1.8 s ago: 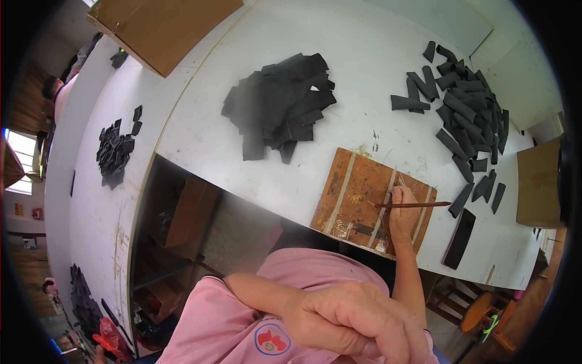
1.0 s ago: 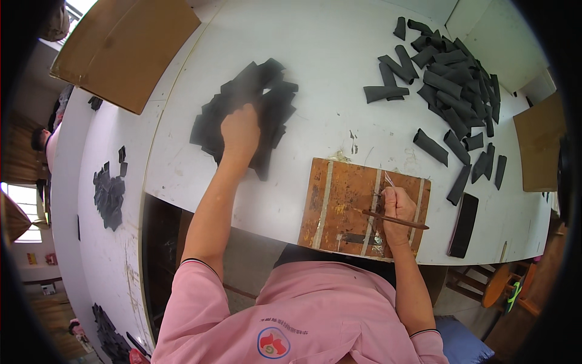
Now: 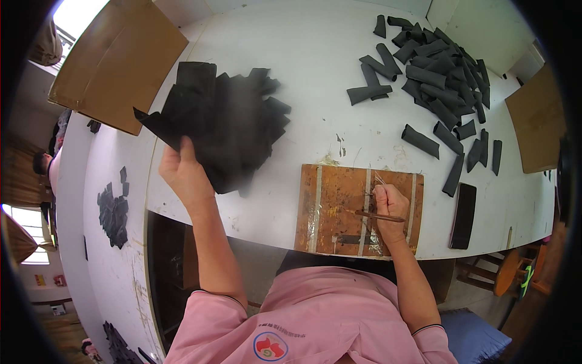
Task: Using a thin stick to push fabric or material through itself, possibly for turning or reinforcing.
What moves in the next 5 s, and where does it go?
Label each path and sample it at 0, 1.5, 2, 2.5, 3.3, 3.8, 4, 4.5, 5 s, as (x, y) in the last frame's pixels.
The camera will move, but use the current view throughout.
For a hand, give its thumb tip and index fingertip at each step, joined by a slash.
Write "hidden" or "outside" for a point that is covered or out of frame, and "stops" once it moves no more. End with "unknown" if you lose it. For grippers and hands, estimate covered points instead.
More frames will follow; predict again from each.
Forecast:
bunch of flat black fabric pieces: (193, 114) (307, 162) (308, 161) (320, 181) stops
black fabric sleeve: hidden (358, 193) (359, 187) (346, 225) (368, 246) (358, 230) (352, 230) (356, 233) (363, 288)
left hand: (185, 136)/(187, 123) (345, 178)/(349, 171) (347, 175)/(347, 170) (323, 226)/(320, 226) (352, 249)/(352, 246) (358, 255)/(358, 250) (355, 244)/(355, 243) (341, 233)/(346, 221) (338, 314)/(368, 274)
right hand: (378, 188)/(379, 193) (377, 185)/(378, 191) (377, 184)/(378, 189) (361, 251)/(362, 246) (374, 255)/(378, 243) (359, 264)/(369, 245) (363, 247)/(366, 240) (367, 243)/(359, 250) (358, 288)/(360, 287)

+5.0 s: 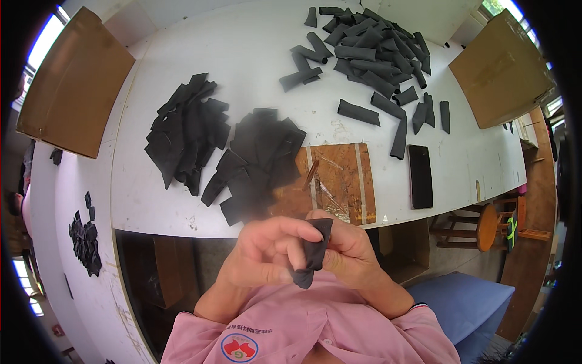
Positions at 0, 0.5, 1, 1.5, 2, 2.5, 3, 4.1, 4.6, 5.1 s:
black fabric sleeve: (314, 250) (317, 228) (297, 195) (316, 179) (279, 164) (316, 176) (300, 173) hidden hidden hidden
black fabric sleeve: hidden hidden hidden hidden hidden hidden hidden (247, 205) (283, 189) (281, 192)
left hand: (292, 281)/(312, 232) (313, 246)/(314, 211) (264, 194)/(315, 157) (309, 184)/(303, 158) (279, 177)/(284, 170) (329, 184)/(324, 177) (289, 166)/(300, 155) (248, 209)/(243, 209) (262, 208)/(260, 198) (259, 222)/(257, 213)
right hand: (310, 253)/(314, 253) (326, 213)/(324, 219) (324, 147)/(331, 165) (310, 160)/(312, 174) (298, 191)/(320, 172) (309, 192)/(310, 179) (306, 187)/(317, 176) (292, 220)/(297, 224) (272, 197)/(273, 178) (272, 188)/(273, 176)

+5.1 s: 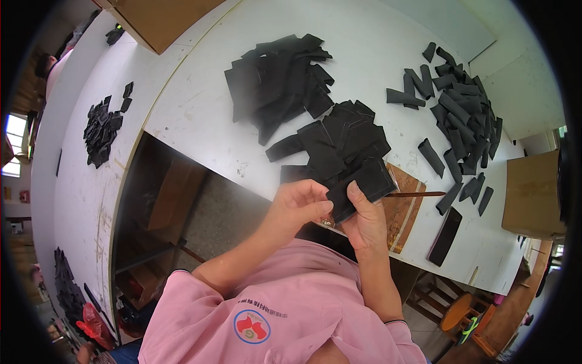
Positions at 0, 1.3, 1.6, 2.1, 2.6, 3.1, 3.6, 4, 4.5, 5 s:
black fabric sleeve: (360, 189) (369, 185) (346, 199) (351, 184) (375, 180) (382, 210) (383, 210) (389, 225) (374, 270) (402, 181)
left hand: (328, 205)/(329, 196) (332, 206)/(332, 204) (330, 207)/(327, 206) (330, 206)/(329, 197) (333, 214)/(332, 206) (365, 253)/(382, 224) (371, 237)/(372, 218) (376, 223)/(371, 208) (375, 281)/(396, 242) (386, 164)/(401, 153)
right hand: (354, 182)/(355, 171) (357, 192)/(352, 176) (360, 204)/(364, 202) (358, 189)/(359, 184) (373, 188)/(361, 182) (394, 203)/(386, 192) (397, 207)/(392, 203) (403, 216)/(398, 213) (394, 244)/(389, 244) (417, 172)/(409, 185)

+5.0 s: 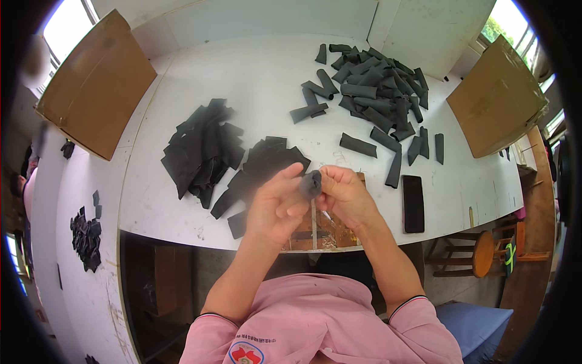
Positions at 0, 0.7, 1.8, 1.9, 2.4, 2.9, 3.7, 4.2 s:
black fabric sleeve: (311, 185) (307, 184) (313, 188) (286, 185) (400, 74) hidden hidden hidden
black fabric sleeve: hidden hidden hidden hidden hidden (252, 204) (308, 229) (331, 228)
left hand: (289, 179)/(299, 163) (301, 186)/(301, 163) (309, 186)/(309, 172) (263, 181)/(275, 174) (248, 212)/(238, 199) (259, 202)/(242, 198) (289, 250)/(288, 227) (310, 236)/(309, 239)
right hand: (319, 170)/(319, 184) (312, 182)/(313, 193) (307, 201)/(315, 194) (303, 205)/(321, 201) (379, 93)/(358, 113) (299, 236)/(299, 246) (306, 234)/(299, 235) (321, 242)/(314, 243)

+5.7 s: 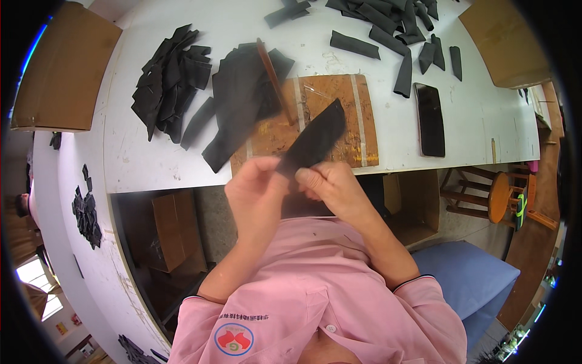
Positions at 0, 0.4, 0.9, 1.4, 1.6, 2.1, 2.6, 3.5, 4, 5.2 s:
black fabric sleeve: (312, 141) (300, 148) (294, 162) (304, 169) (290, 151) (245, 57) (240, 71) (290, 112) (263, 110) (262, 85)
left hand: (288, 168)/(285, 165) (278, 172)/(278, 168) (288, 170)/(284, 155) (307, 179)/(301, 148) (280, 136)/(281, 132) (203, 61)/(240, 16) (211, 65)/(232, 33) (285, 110)/(276, 83) (242, 88)/(241, 89) (257, 88)/(252, 87)
right hand: (297, 173)/(302, 187) (295, 177)/(297, 167) (297, 174)/(299, 181) (316, 150)/(316, 157) (300, 141)/(307, 135) (266, 28)/(277, 58) (253, 46)/(263, 68) (293, 84)/(301, 89) (270, 77)/(289, 77) (272, 104)/(293, 80)

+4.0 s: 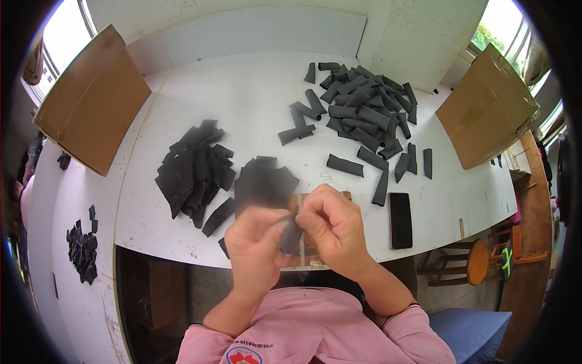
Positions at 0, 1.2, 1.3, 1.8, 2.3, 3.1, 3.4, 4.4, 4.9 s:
black fabric sleeve: (291, 235) (287, 213) (280, 208) (295, 215) (291, 214) (285, 214) (285, 214) hidden hidden
black fabric sleeve: (218, 217) (218, 217) (218, 217) (218, 217) (218, 217) (218, 217) (218, 217) (223, 210) (275, 256)
left hand: (279, 220)/(277, 218) (284, 216)/(281, 215) (279, 219)/(277, 219) (283, 218)/(283, 213) (290, 212)/(292, 198) (264, 202)/(274, 199) (272, 208)/(277, 202) (219, 217)/(215, 212) (279, 259)/(269, 243)
right hand: (297, 218)/(307, 218) (290, 225)/(305, 211) (288, 227)/(306, 218) (290, 228)/(304, 223) (292, 228)/(304, 226) (292, 224)/(301, 216) (292, 227)/(301, 225) (328, 199)/(318, 208) (278, 259)/(279, 245)

